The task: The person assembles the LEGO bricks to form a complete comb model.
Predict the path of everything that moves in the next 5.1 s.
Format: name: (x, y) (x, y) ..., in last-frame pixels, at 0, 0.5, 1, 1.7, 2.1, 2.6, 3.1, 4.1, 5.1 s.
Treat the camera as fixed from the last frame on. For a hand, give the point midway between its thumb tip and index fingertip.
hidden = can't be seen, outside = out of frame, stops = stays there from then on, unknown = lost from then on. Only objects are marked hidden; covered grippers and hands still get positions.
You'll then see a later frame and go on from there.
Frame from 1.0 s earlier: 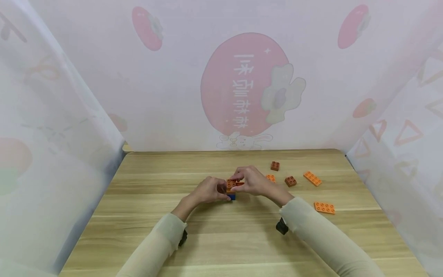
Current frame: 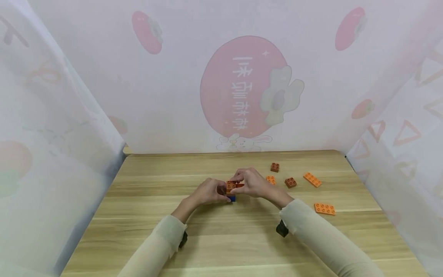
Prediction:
right hand: (221, 186) (221, 187) (222, 185) (235, 180) (246, 180) (257, 180) (263, 182) (260, 184) (257, 186)

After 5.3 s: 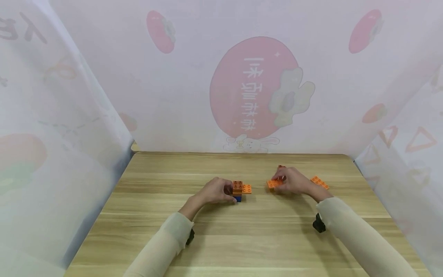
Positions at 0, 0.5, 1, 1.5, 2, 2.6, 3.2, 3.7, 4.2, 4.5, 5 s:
orange 2x4 LEGO plate: (276, 184) (273, 179) (266, 177) (259, 177) (252, 179) (245, 182) stops
right hand: (263, 184) (261, 180) (254, 179) (246, 179) (239, 180) (234, 183) stops

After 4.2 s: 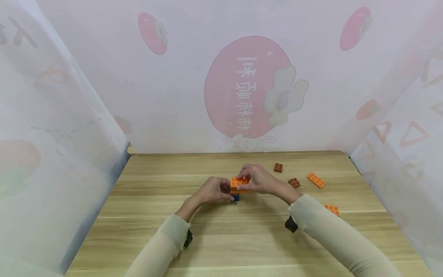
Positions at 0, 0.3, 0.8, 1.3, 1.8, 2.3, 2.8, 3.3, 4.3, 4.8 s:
right hand: (227, 184) (227, 184) (228, 184) (228, 184) (228, 184) (228, 183) (234, 180) (246, 177) (273, 176) (282, 181)

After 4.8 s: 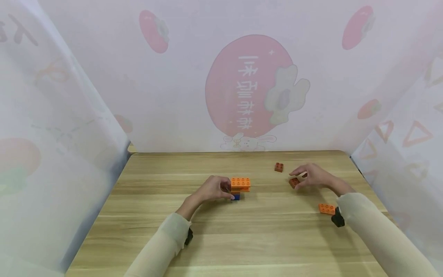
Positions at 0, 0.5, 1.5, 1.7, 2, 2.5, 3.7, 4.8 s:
brown 2x2 LEGO brick: (294, 182) (294, 182) (293, 183) (293, 181) (290, 180) (284, 178) (260, 174) (241, 177)
right hand: (283, 181) (285, 183) (284, 182) (283, 181) (281, 180) (275, 177) (251, 175) (231, 178)

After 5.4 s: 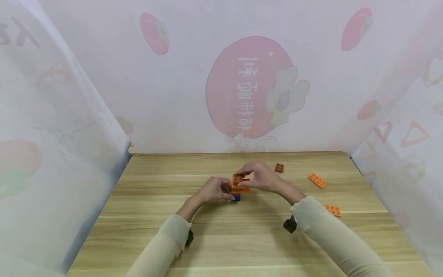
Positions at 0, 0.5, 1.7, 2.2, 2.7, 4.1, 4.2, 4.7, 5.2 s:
right hand: (228, 180) (227, 180) (227, 181) (227, 181) (227, 181) (246, 183) (249, 183) (267, 187) (286, 192)

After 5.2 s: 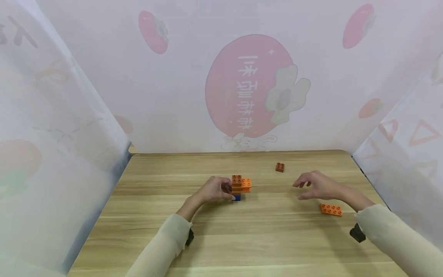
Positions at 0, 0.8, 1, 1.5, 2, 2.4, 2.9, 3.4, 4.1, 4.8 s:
orange 2x4 LEGO plate: (331, 209) (331, 209) (331, 209) (331, 209) (331, 208) (329, 206) (323, 200) (312, 192) (294, 185) (274, 178)
right hand: (287, 191) (311, 203) (314, 206) (316, 209) (317, 208) (314, 206) (309, 199) (299, 192) (282, 186) (262, 180)

